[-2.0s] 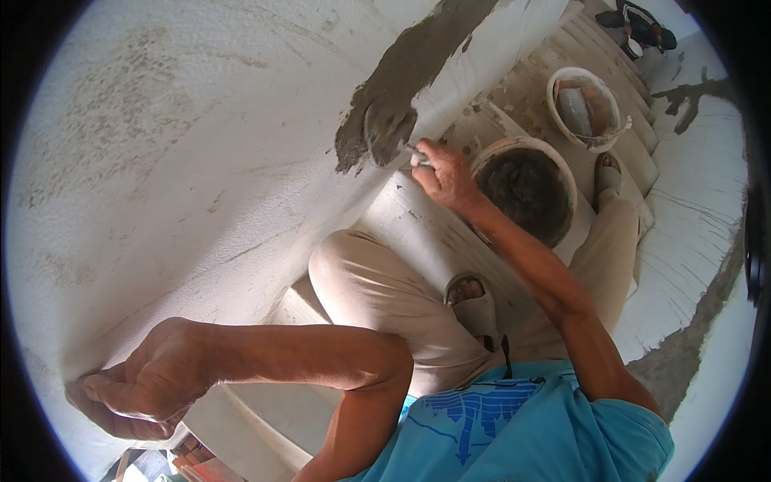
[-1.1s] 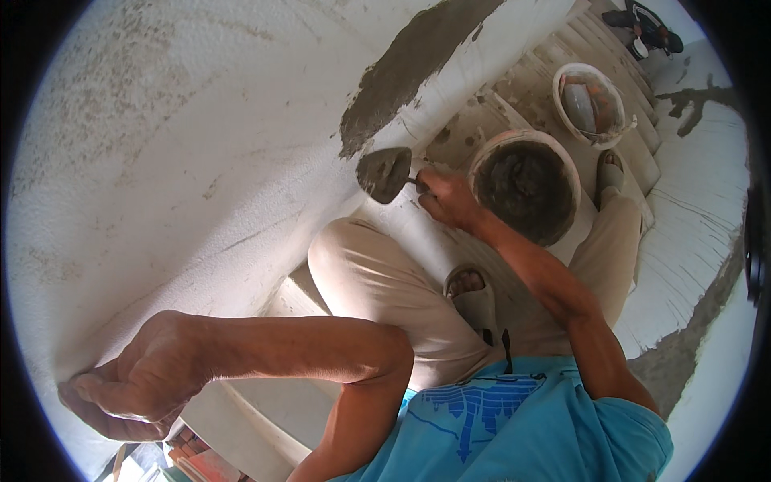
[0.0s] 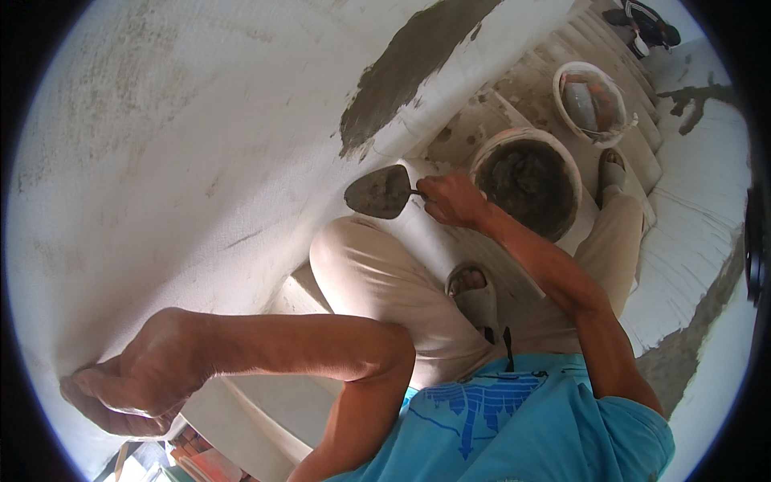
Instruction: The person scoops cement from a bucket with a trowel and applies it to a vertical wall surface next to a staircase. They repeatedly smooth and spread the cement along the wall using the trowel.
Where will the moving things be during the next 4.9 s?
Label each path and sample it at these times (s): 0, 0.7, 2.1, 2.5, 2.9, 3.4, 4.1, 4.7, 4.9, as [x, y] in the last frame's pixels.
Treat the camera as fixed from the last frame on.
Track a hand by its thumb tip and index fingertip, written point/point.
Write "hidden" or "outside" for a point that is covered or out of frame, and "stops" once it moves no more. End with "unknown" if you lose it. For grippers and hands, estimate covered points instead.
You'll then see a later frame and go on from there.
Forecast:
metal cement trowel: [385, 193] [464, 70] [447, 58] [451, 49] [421, 101] [408, 120] [417, 91] [405, 75] [389, 103]
left hand: [80, 374]/[66, 368] [86, 371]/[72, 368] [82, 401]/[67, 387] [100, 205]/[105, 115] [563, 305]/[558, 289] [524, 314]/[524, 314] [512, 316]/[516, 314] [508, 329]/[511, 329] [510, 328]/[511, 328]
right hand: [429, 203]/[426, 194] [458, 120]/[455, 121] [462, 112]/[458, 115] [455, 105]/[452, 107] [448, 144]/[448, 138] [449, 146]/[450, 139] [430, 138]/[435, 131] [426, 117]/[432, 111] [429, 132]/[430, 122]

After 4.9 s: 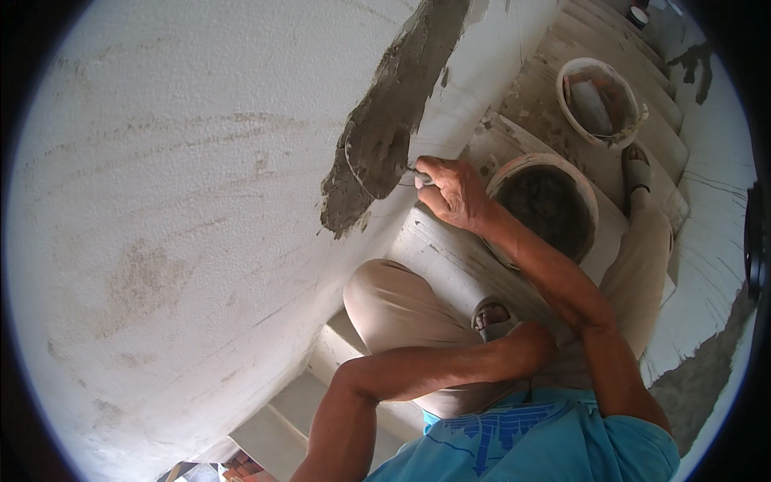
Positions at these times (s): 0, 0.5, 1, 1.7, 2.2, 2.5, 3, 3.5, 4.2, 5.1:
metal cement trowel: [382, 165] [419, 110] [421, 149] [419, 118] [417, 136] [394, 145] [384, 150] [380, 165] [436, 94] [428, 97]
right hand: [425, 187]/[424, 176] [437, 158]/[444, 159] [448, 188]/[447, 180] [443, 165]/[445, 159] [450, 181]/[447, 172] [435, 180]/[436, 171] [428, 182]/[427, 172] [430, 189]/[429, 178] [454, 148]/[455, 147] [455, 142]/[457, 140]

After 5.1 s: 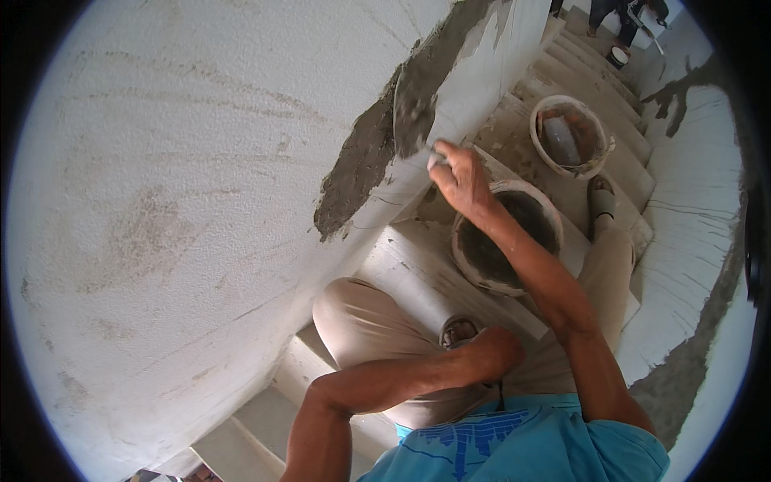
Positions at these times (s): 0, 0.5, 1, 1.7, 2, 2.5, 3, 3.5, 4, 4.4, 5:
metal cement trowel: [414, 120] [426, 106] [433, 106] [415, 107] [397, 175] [384, 202] [383, 176] [378, 167] [395, 170] [378, 214] [383, 212]
right hand: [435, 164]/[437, 162] [434, 156]/[434, 156] [442, 154]/[439, 153] [437, 150]/[435, 144] [430, 200]/[430, 195] [426, 215]/[426, 208] [420, 198]/[421, 192] [416, 193]/[415, 185] [427, 196]/[429, 189] [428, 218]/[424, 210] [427, 218]/[426, 210]

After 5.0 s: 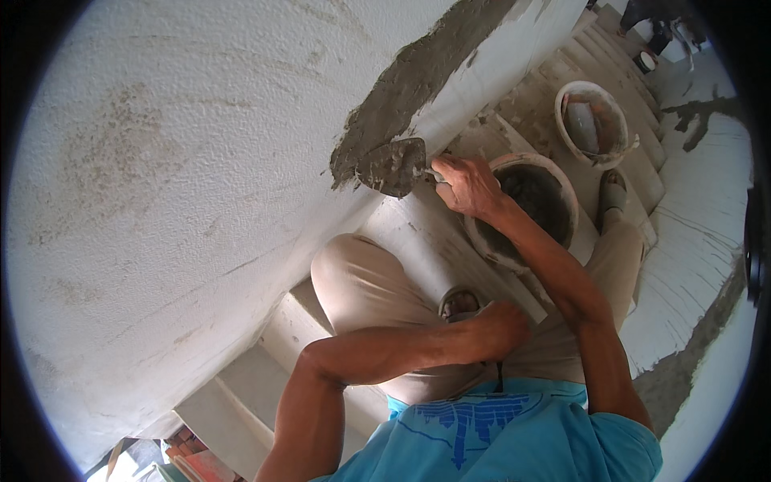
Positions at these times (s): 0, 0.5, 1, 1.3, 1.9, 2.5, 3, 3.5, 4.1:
metal cement trowel: [398, 167] [389, 167] [385, 168] [384, 174] [386, 171] [474, 154] [431, 138] [416, 121] [427, 122]
right hand: [443, 180]/[443, 171] [438, 175]/[435, 167] [440, 170]/[439, 164] [440, 173]/[439, 169] [441, 165]/[440, 161] [515, 184]/[513, 168] [433, 180]/[438, 168] [417, 160]/[426, 151] [431, 166]/[439, 157]

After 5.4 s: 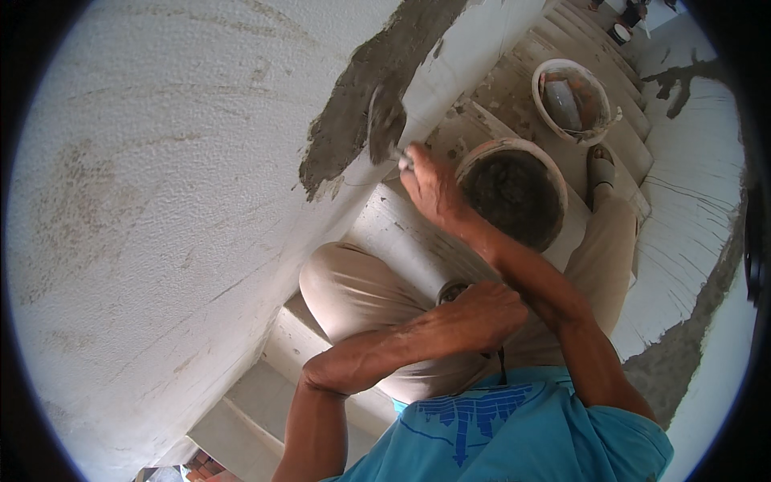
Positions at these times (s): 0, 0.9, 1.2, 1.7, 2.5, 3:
metal cement trowel: [387, 130] [405, 184] [512, 165] [512, 204] [505, 196] [485, 167]
left hand: [491, 330]/[495, 325] [490, 332]/[496, 321] [486, 311]/[492, 306] [493, 315]/[504, 305] [481, 321]/[493, 308] [487, 328]/[510, 308]
right hand: [403, 172]/[409, 161] [456, 209]/[453, 198] [561, 182]/[549, 163] [550, 202]/[544, 194] [542, 213]/[539, 209] [532, 220]/[530, 195]

